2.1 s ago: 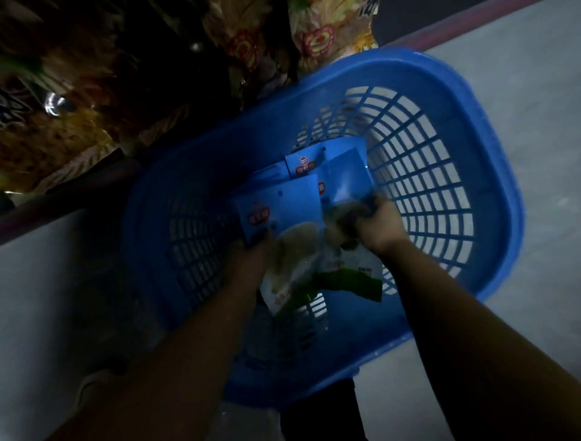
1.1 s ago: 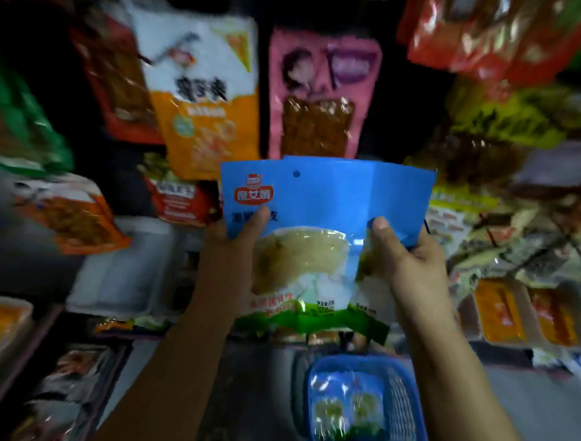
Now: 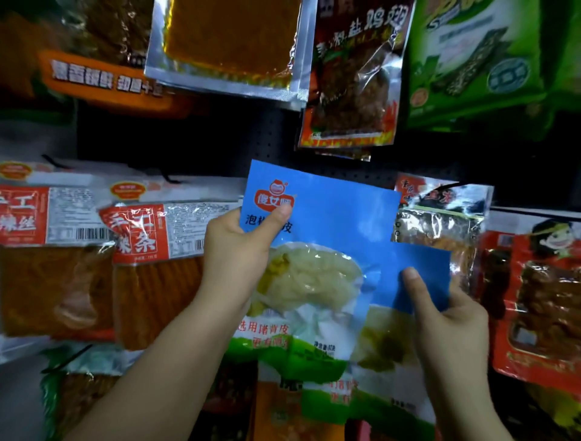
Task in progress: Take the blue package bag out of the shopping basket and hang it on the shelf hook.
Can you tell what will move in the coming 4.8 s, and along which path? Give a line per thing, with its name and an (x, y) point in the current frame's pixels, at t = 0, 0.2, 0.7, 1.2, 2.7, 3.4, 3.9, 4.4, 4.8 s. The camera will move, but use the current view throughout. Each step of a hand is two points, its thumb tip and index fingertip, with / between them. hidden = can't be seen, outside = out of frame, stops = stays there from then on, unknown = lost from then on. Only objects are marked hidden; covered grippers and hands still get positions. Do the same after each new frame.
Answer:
blue snack bag: (310, 271) (313, 259) (292, 267) (304, 254) (311, 244) hidden hidden hidden hidden
blue snack bag: (386, 336) (394, 330) (400, 338) (405, 338) (393, 325) (315, 265) (305, 263) (306, 269) (307, 252)
left hand: (287, 205)/(289, 215) (290, 194)/(287, 205) (280, 201)/(271, 222) (284, 189)/(280, 198) (292, 212)/(277, 208) (276, 185)/(284, 184) (269, 181)/(276, 184) (273, 190)/(278, 195) (278, 212)/(271, 200)
right hand: (408, 267)/(401, 273) (418, 261)/(410, 272) (415, 273)/(417, 283) (426, 275)/(420, 290) (411, 265)/(410, 277) (358, 201)/(342, 211) (341, 196)/(328, 209) (342, 204)/(331, 220) (337, 209)/(338, 217)

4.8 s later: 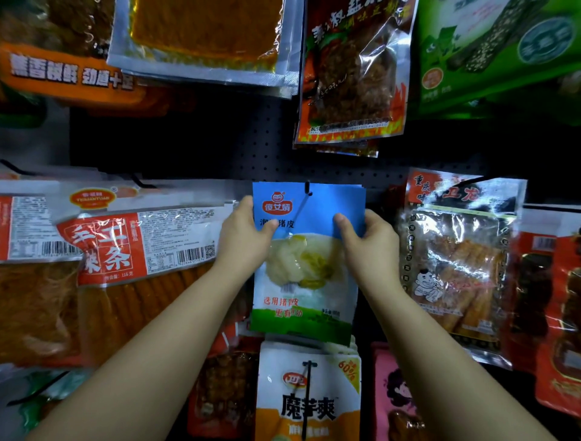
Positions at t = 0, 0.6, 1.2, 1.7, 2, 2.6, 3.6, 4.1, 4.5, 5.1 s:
left hand: (274, 217)/(266, 204) (293, 254)/(258, 218) (288, 285)/(257, 256) outside/(261, 413) outside outside outside outside outside outside
right hand: (340, 211)/(341, 221) (324, 265)/(369, 232) (328, 290)/(360, 264) (359, 439)/(364, 415) outside unknown

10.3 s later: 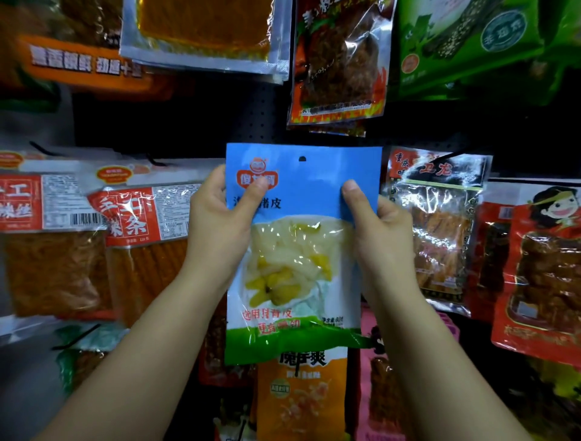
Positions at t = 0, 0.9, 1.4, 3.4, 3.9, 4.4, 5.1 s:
blue snack bag: (300, 255) (297, 232) (300, 230) hidden hidden hidden hidden
left hand: (264, 177)/(261, 168) (271, 187)/(259, 177) (276, 197)/(256, 177) outside outside outside outside
right hand: (345, 183)/(329, 202) (333, 205)/(335, 231) (333, 206)/(346, 210) outside outside outside outside

